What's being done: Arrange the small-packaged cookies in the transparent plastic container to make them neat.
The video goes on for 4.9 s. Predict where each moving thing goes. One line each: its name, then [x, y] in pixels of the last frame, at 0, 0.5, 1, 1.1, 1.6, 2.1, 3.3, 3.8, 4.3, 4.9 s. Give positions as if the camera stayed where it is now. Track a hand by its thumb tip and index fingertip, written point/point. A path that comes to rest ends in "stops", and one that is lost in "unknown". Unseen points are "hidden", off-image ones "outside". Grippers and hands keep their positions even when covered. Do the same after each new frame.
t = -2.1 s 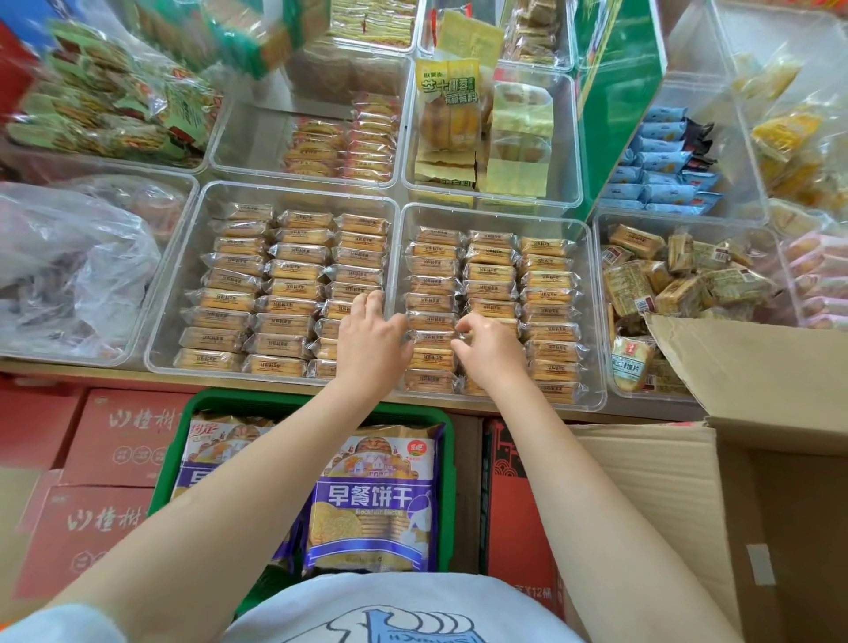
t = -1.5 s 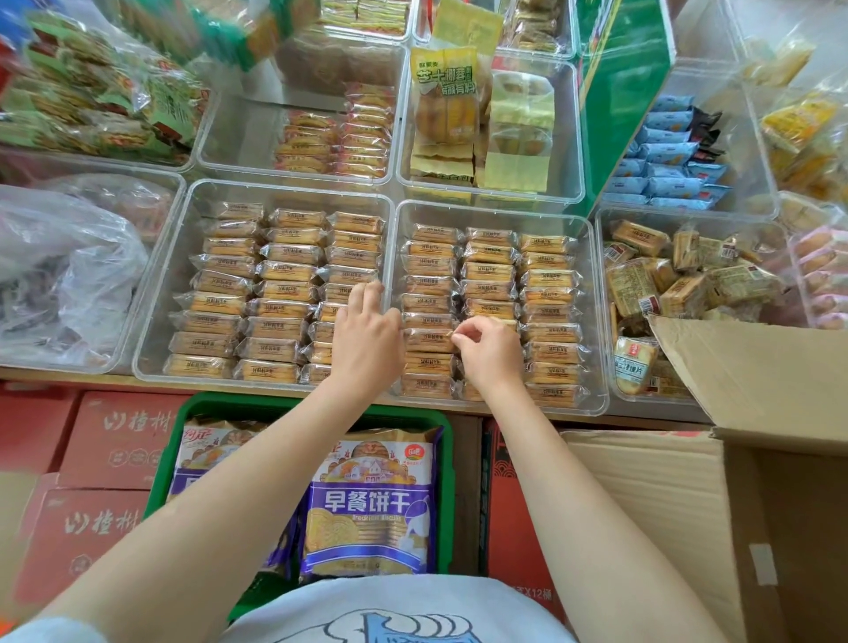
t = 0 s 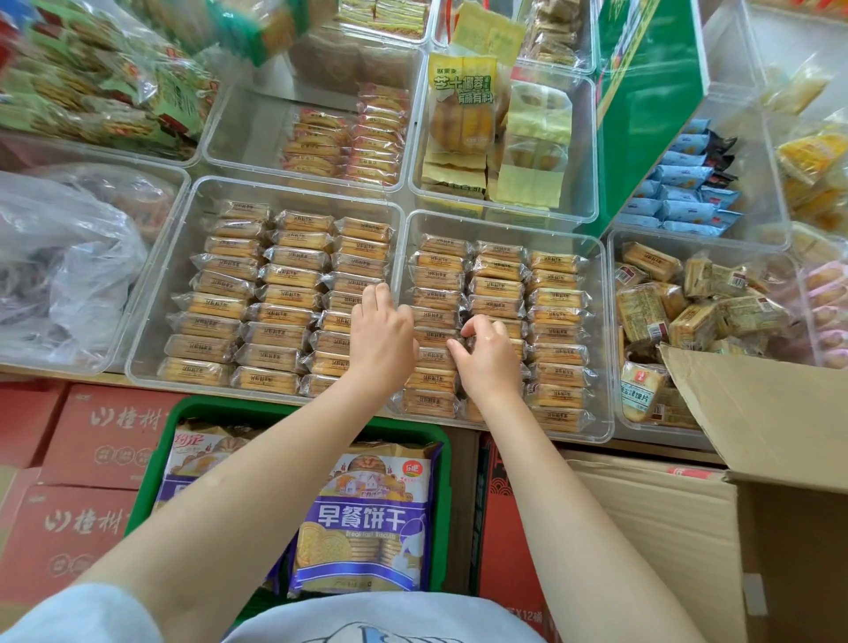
left hand: [402, 332]/[394, 324] [414, 326]/[402, 315] [446, 343]/[435, 294] [441, 339]/[429, 289] [426, 332]/[420, 282] [437, 332]/[434, 285] [441, 313]/[411, 256] [437, 314]/[414, 258] [431, 315]/[422, 261] [429, 314]/[422, 262]
right hand: [452, 335]/[464, 334] [452, 333]/[455, 339] [451, 306]/[467, 293] [451, 302]/[469, 295] [444, 299]/[464, 300] [466, 287]/[464, 301] [456, 218]/[453, 234] [506, 225]/[477, 249] [491, 221]/[465, 243] [474, 230]/[464, 249]

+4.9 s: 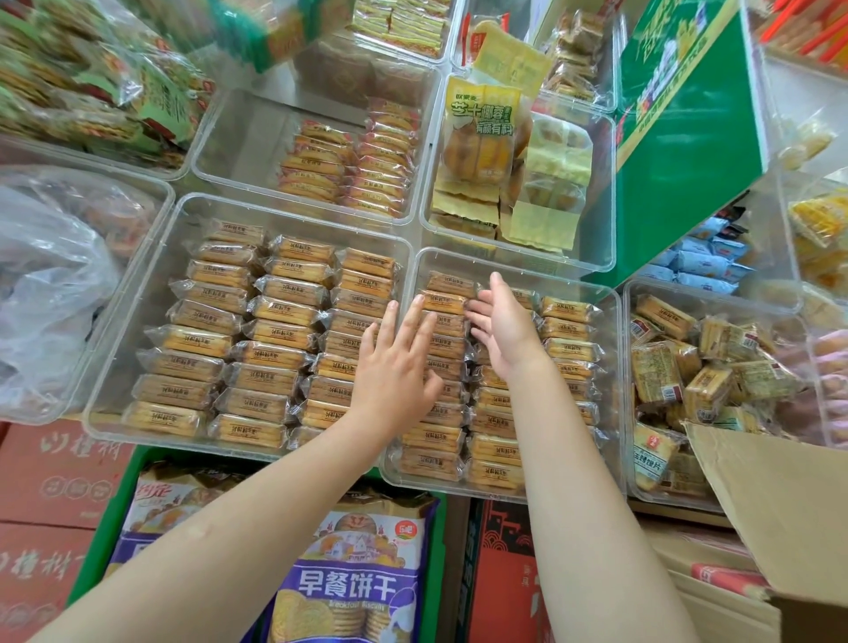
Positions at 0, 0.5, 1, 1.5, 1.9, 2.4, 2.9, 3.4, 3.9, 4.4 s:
left hand: [435, 364]/[431, 306] [433, 364]/[429, 307] [431, 365]/[422, 303] [436, 369]/[430, 315] [445, 460]/[446, 411] [412, 448]/[390, 454] [434, 485]/[422, 467] [489, 496]/[491, 443] [497, 521]/[497, 465] [482, 465]/[470, 461]
right hand: [489, 275]/[474, 290] [462, 266]/[482, 275] [443, 274]/[467, 272] [492, 336]/[479, 332] [482, 425]/[474, 449] [455, 461]/[456, 462] [436, 452]/[454, 450] [495, 450]/[531, 438] [527, 449]/[541, 455] [524, 461]/[544, 470]

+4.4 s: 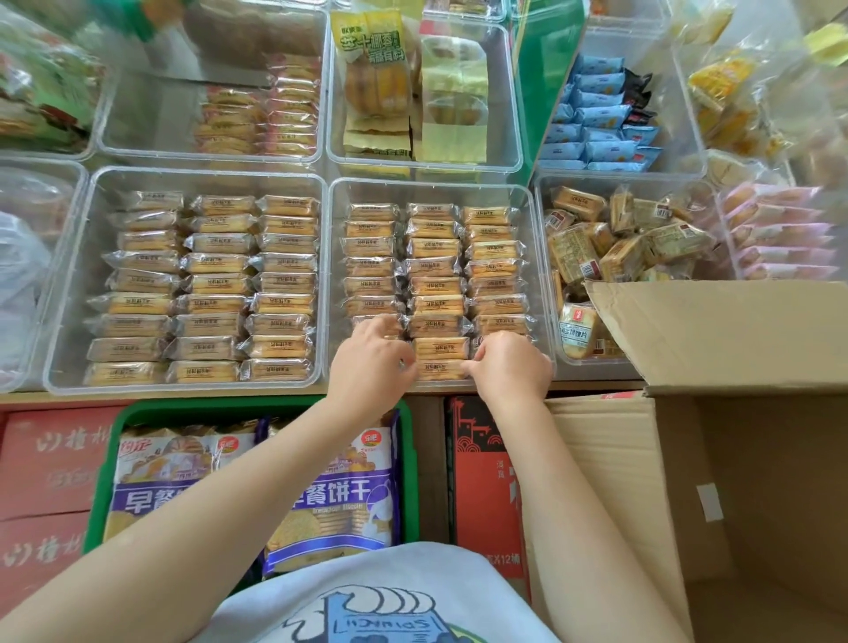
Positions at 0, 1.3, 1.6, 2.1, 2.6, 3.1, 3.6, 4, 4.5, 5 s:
left hand: [420, 360]/[412, 362] [445, 366]/[443, 333] [438, 346]/[433, 310] [436, 336]/[431, 296] [438, 333]/[432, 290] [443, 312]/[437, 268] [445, 310]/[438, 267] [446, 296]/[438, 249] [442, 287]/[434, 238] [450, 278]/[438, 233]
right hand: [463, 354]/[484, 359] [465, 321]/[469, 328] [471, 295]/[472, 287] [457, 295]/[464, 300] [453, 259]/[464, 258] [467, 262]/[466, 270] [469, 262]/[467, 267] [463, 246]/[460, 229] [458, 242]/[443, 220] [452, 231]/[476, 210]

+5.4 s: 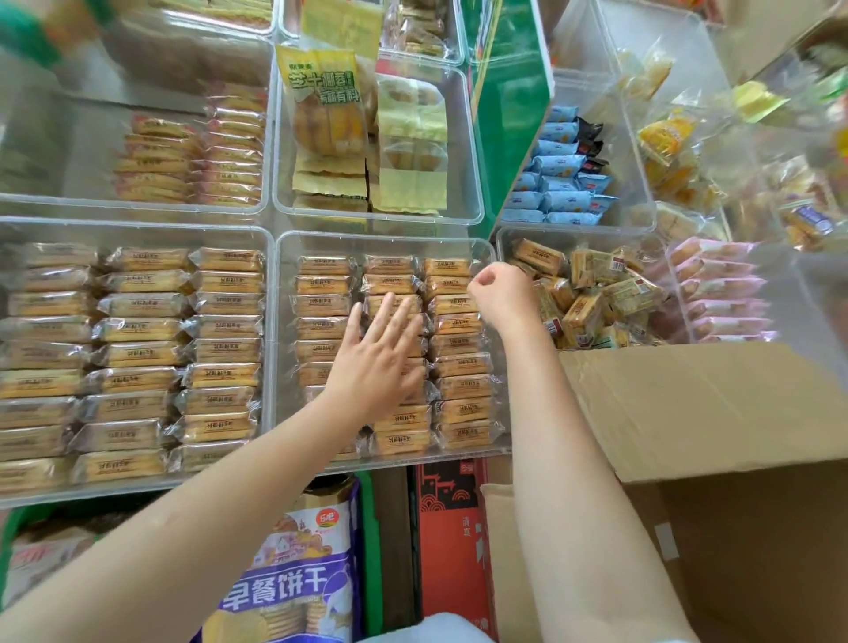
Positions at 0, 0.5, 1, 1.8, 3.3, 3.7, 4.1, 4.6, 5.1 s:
left hand: [430, 359]/[420, 305] [422, 406]/[413, 362] [405, 416]/[400, 372] [399, 416]/[392, 380] [437, 454]/[438, 407] [442, 462]/[442, 409] [454, 457]/[451, 407] [457, 451]/[448, 409] [457, 475]/[469, 427]
right hand: [476, 285]/[473, 289] [420, 339]/[457, 336] [436, 345]/[460, 344] [439, 364]/[461, 368] [524, 402]/[503, 389] [513, 410]/[506, 394] [509, 407]/[512, 386] [506, 420]/[510, 404] [515, 420]/[516, 401]

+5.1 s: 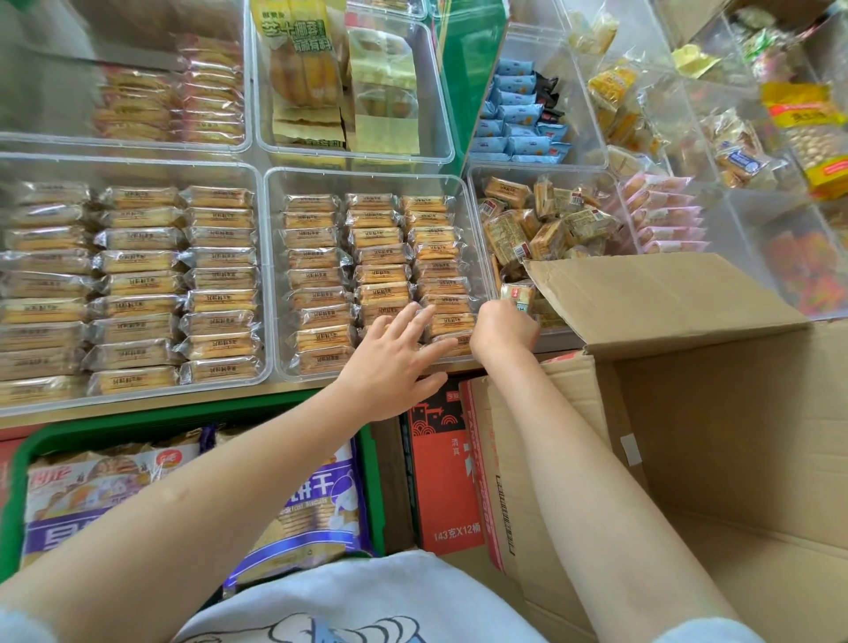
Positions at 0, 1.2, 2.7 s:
left hand: [445, 370]/[453, 333] [406, 306]/[402, 284] [364, 245]/[330, 200]
right hand: [493, 331]/[493, 317] [434, 293]/[441, 289] [398, 226]/[411, 198]

